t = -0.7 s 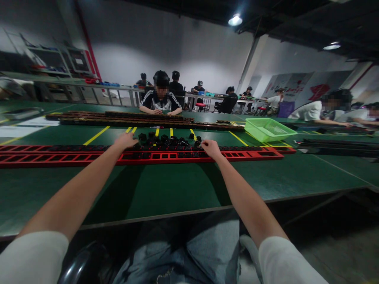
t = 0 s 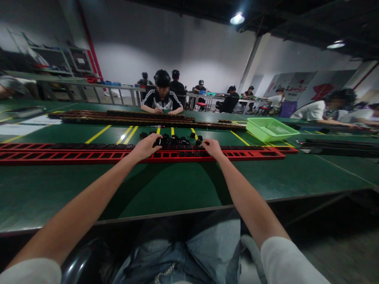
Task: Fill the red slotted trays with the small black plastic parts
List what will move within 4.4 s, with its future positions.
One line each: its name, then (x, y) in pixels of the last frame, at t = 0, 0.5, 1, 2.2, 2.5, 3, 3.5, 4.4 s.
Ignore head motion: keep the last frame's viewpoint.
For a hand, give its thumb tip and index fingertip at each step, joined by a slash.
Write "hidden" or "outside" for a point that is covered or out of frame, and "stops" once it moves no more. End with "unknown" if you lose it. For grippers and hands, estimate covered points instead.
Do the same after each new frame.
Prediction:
small black plastic part: (158, 142) (152, 143) (155, 143) (159, 153) stops
left hand: (161, 146)/(162, 138) (157, 148)/(155, 141) (158, 146)/(158, 137) (163, 157)/(164, 151) stops

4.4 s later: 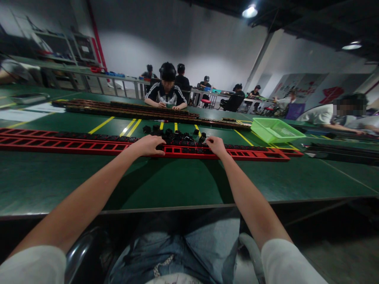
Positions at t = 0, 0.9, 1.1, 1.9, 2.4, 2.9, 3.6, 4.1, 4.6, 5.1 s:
small black plastic part: hidden hidden (156, 140) (158, 139) (138, 131) (136, 136) (132, 144) (131, 148) hidden hidden
left hand: (165, 153)/(166, 145) (161, 149)/(161, 148) (155, 144)/(159, 143) (162, 143)/(163, 138) (140, 136)/(144, 130) (137, 142)/(142, 134) (132, 152)/(136, 146) (138, 142)/(137, 140) (143, 136)/(142, 137) (143, 138)/(141, 140)

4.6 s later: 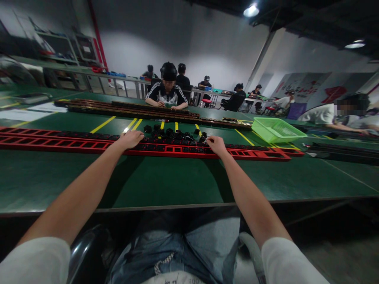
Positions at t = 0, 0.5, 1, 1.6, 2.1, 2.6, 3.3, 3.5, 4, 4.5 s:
small black plastic part: (203, 140) (203, 140) (202, 139) (205, 135) (189, 140) (182, 147) (182, 149) hidden hidden hidden
right hand: (208, 140)/(206, 141) (204, 142)/(203, 139) (201, 139)/(201, 141) (204, 137)/(203, 137) (188, 144)/(184, 135) (181, 151)/(173, 148) (180, 151)/(174, 149) (179, 149)/(175, 149) (180, 150)/(177, 152) (191, 140)/(190, 140)

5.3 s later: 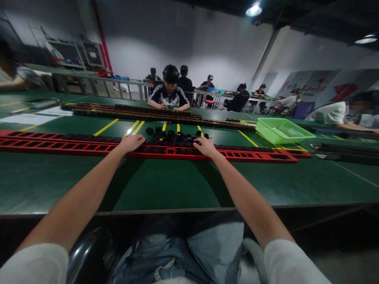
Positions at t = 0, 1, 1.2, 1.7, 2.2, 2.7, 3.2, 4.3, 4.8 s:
small black plastic part: (197, 142) (194, 141) (186, 147) (182, 152) (185, 150) hidden hidden hidden hidden
small black plastic part: hidden hidden hidden hidden (180, 139) (180, 140) (178, 148) (175, 150) (174, 149)
right hand: (194, 143)/(194, 141) (189, 145)/(190, 135) (181, 151)/(180, 144) (175, 157)/(178, 150) (180, 151)/(178, 143) (184, 150)/(177, 140) (176, 153)/(178, 151) (173, 153)/(170, 150) (173, 152)/(169, 149)

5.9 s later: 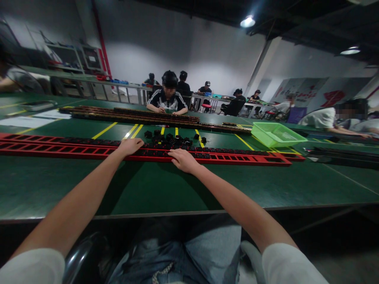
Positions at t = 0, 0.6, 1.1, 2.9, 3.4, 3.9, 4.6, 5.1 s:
small black plastic part: hidden hidden hidden hidden hidden (209, 135) (226, 142) (218, 144)
right hand: (172, 160)/(167, 154) (173, 160)/(167, 155) (173, 160)/(167, 154) (204, 140)/(202, 141) (204, 143)/(205, 140) (210, 136)/(209, 132) (222, 144)/(225, 137) (214, 145)/(215, 142)

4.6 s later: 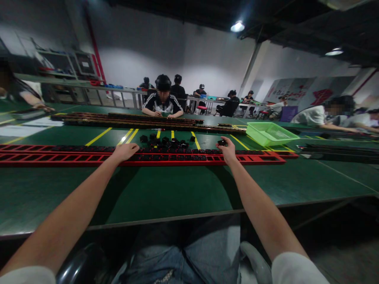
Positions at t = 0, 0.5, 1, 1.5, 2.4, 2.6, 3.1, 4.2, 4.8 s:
small black plastic part: (221, 143) (214, 145) (213, 145) (211, 149) (210, 154) (210, 155) (211, 155) hidden hidden
left hand: (139, 147)/(137, 150) (139, 147)/(137, 149) (138, 147)/(137, 149) (138, 147)/(137, 149) (138, 147)/(137, 149) (138, 147)/(137, 149) (138, 147)/(137, 149) (146, 143)/(147, 140) (149, 140)/(149, 135)
right hand: (217, 145)/(220, 137) (209, 146)/(211, 143) (208, 147)/(211, 143) (207, 149)/(209, 150) (208, 155)/(205, 154) (209, 156)/(206, 155) stops

